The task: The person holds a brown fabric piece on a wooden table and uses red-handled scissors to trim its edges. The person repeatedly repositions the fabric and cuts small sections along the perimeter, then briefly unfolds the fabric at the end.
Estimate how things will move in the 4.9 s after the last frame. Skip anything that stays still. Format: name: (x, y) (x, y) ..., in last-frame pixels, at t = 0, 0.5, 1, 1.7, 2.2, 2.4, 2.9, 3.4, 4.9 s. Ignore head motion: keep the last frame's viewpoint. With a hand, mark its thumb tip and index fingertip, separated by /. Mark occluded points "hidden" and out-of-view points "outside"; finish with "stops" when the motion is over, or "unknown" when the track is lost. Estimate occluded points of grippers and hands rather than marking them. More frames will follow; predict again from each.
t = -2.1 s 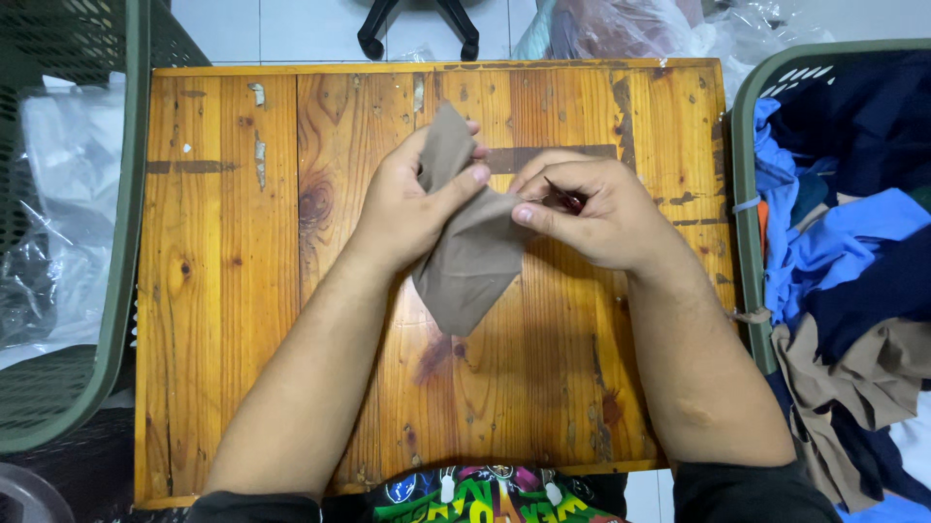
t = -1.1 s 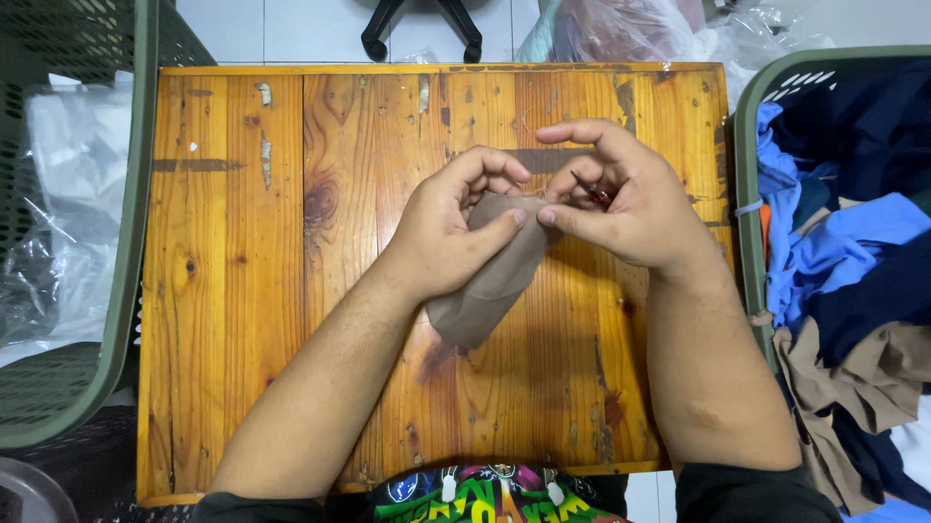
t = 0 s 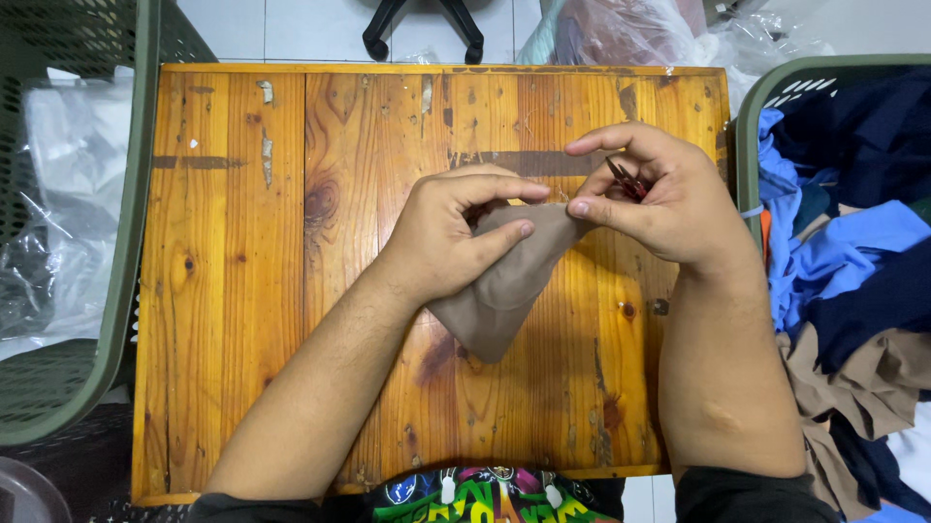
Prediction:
red-handled thread scissors: (628, 182) (605, 209) (584, 209) (582, 207) (579, 212) (576, 213) (574, 212) (564, 208) (602, 167)
right hand: (569, 207)/(570, 146) (580, 229)/(571, 193) (558, 215)/(563, 201) (553, 215)/(556, 202) (548, 222)/(548, 206) (548, 223)/(549, 207) (548, 221)/(545, 206) (545, 216)/(547, 209) (538, 181)/(546, 171)

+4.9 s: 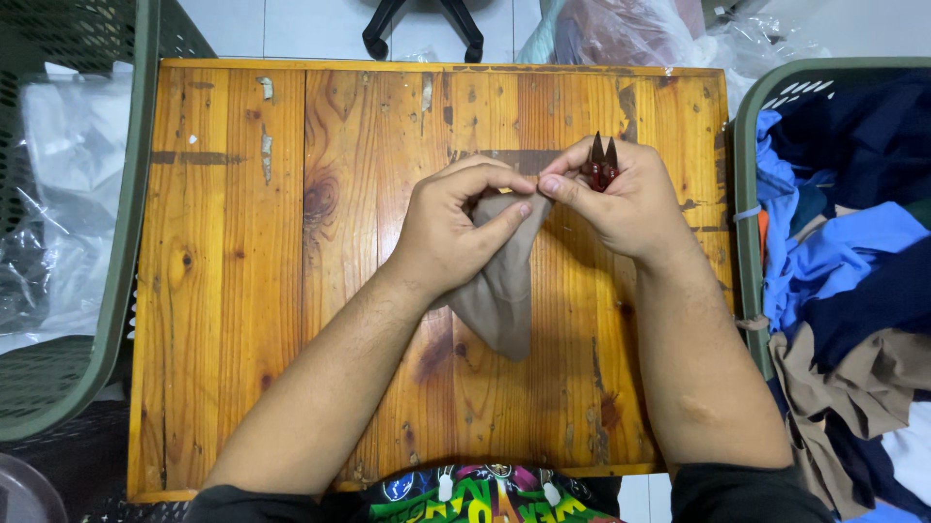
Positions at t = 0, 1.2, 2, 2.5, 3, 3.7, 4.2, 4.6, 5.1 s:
red-handled thread scissors: (601, 166) (583, 203) (571, 206) (572, 206) (618, 187) (613, 183) (606, 186) (587, 207) (586, 206)
left hand: (530, 202)/(532, 187) (534, 207)/(538, 183) (539, 209)/(540, 184) (536, 209)/(543, 185) (528, 212)/(535, 178) (534, 216)/(543, 212) (541, 212)/(543, 180) stops
right hand: (538, 179)/(545, 169) (550, 213)/(558, 196) (542, 217)/(547, 198) (541, 218)/(545, 200) (559, 211)/(554, 172) (557, 200)/(559, 192) (577, 202)/(572, 169) (568, 218)/(569, 195) (568, 215)/(575, 193)

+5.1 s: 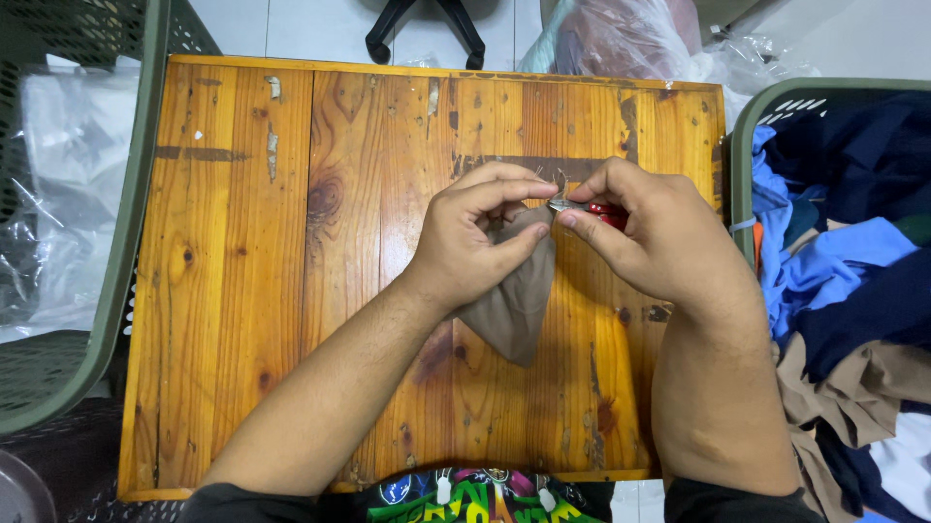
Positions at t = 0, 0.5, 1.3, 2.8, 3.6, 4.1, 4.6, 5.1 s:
red-handled thread scissors: (591, 212) (588, 213) (607, 203) (593, 217) (589, 218) (590, 217) (606, 199) (594, 202)
left hand: (551, 222)/(554, 190) (550, 221)/(553, 189) (548, 226)/(550, 189) (551, 225)/(563, 192) (550, 227)/(563, 193) (546, 228)/(563, 193) (531, 207)/(530, 144) (536, 207)/(525, 176)
right hand: (573, 220)/(580, 200) (568, 221)/(576, 203) (567, 214)/(567, 205) (571, 226)/(576, 206) (566, 226)/(573, 209) (570, 224)/(575, 213) (564, 211)/(563, 209) (555, 213)/(561, 212)

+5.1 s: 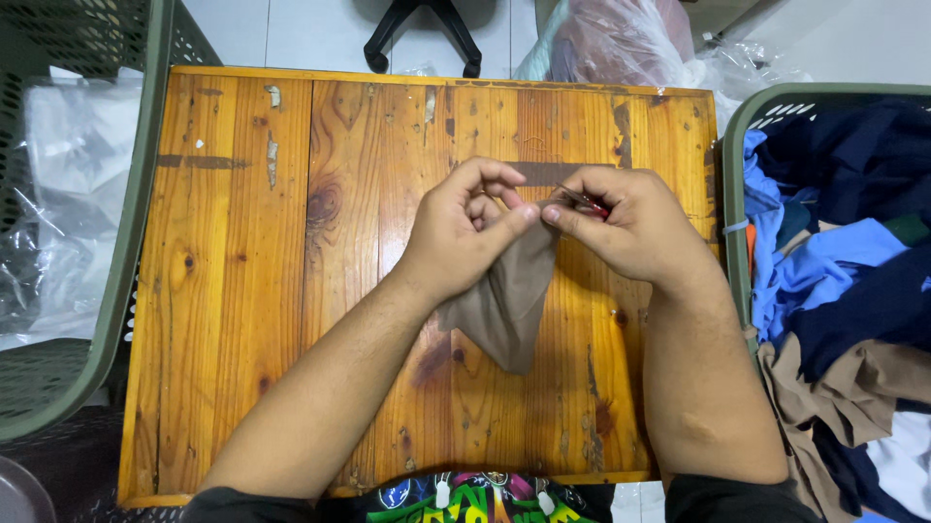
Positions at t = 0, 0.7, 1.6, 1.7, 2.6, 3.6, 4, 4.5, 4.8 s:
red-handled thread scissors: (588, 205) (586, 186) (578, 208) (578, 208) (573, 209) (598, 188) (584, 201) (582, 212) (578, 214)
left hand: (531, 211)/(520, 181) (514, 205)/(505, 201) (530, 211)/(539, 202) stops
right hand: (549, 216)/(555, 215) (578, 195)/(568, 162) (549, 216)/(549, 203) (548, 217)/(549, 205) (543, 220)/(544, 206) (571, 203)/(561, 176) (564, 209)/(559, 190) (552, 225)/(552, 201) (548, 224)/(549, 208)

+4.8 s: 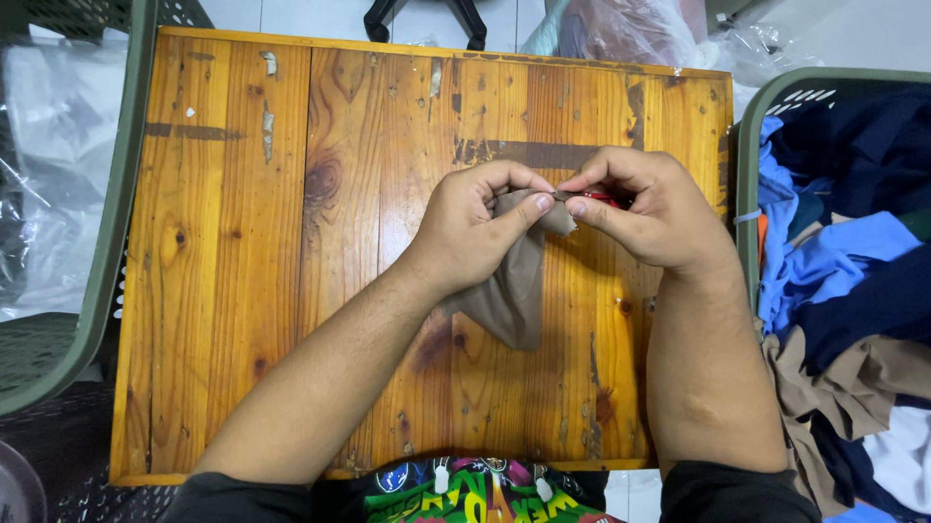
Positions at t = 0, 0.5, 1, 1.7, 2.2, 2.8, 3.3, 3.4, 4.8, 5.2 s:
brown fabric piece: (509, 273) (509, 272) (507, 268) (509, 264) (503, 258) (485, 287) (483, 288) (483, 288) (497, 265) (496, 266)
red-handled thread scissors: (592, 198) (592, 195) (609, 178) (609, 170) (584, 177) (580, 208) (576, 214) (576, 214) (585, 161) (578, 173)
left hand: (542, 197)/(554, 185) (543, 193)/(552, 183) (533, 183)/(536, 170) (544, 190)/(545, 189) (544, 189)/(545, 197) (543, 231)/(533, 252) (538, 232)/(532, 253) (537, 235)/(527, 256) (528, 175)/(533, 172) (534, 174)/(537, 168)
right hand: (560, 207)/(562, 190) (559, 206)/(564, 189) (586, 182)/(579, 164) (557, 183)/(566, 179) (577, 186)/(566, 165) (551, 226)/(549, 203) (552, 238)/(549, 217) (548, 241)/(545, 216) (569, 167)/(569, 147) (555, 179)/(555, 158)

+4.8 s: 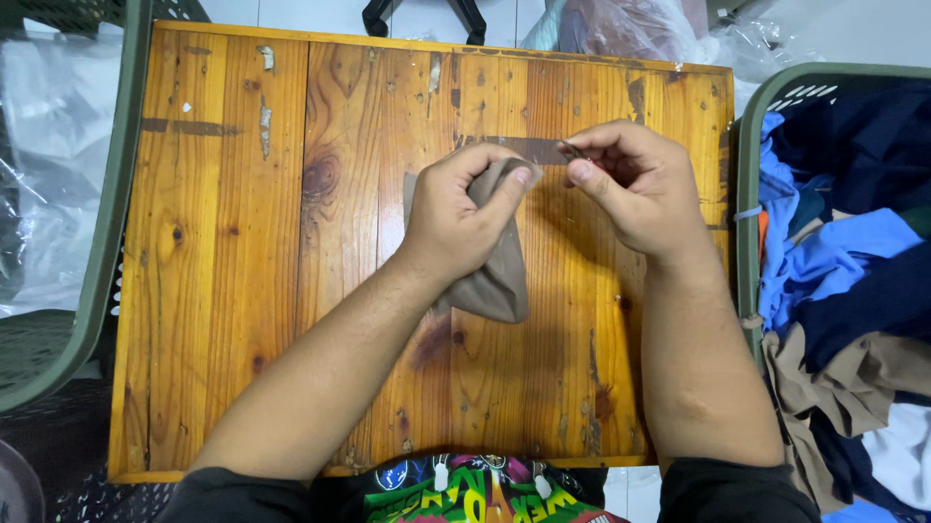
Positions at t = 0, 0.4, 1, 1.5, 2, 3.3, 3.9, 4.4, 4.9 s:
red-handled thread scissors: (585, 157) (578, 169) (576, 180) (574, 180) (566, 179) (568, 179) (582, 186) (576, 186) (572, 184)
left hand: (527, 171)/(532, 168) (534, 170)/(537, 164) (536, 181)/(542, 174) (532, 180)/(538, 177) (531, 181)/(538, 174) (533, 181)/(542, 180) (534, 185)/(536, 192) (530, 192)/(529, 203) (529, 193)/(525, 203)
right hand: (569, 163)/(569, 142) (555, 175)/(555, 154) (547, 184)/(548, 165) (542, 186)/(544, 170) (543, 182)/(545, 171) (540, 180)/(545, 172) (544, 189)/(553, 172) (540, 190)/(548, 178) (536, 191)/(544, 176)

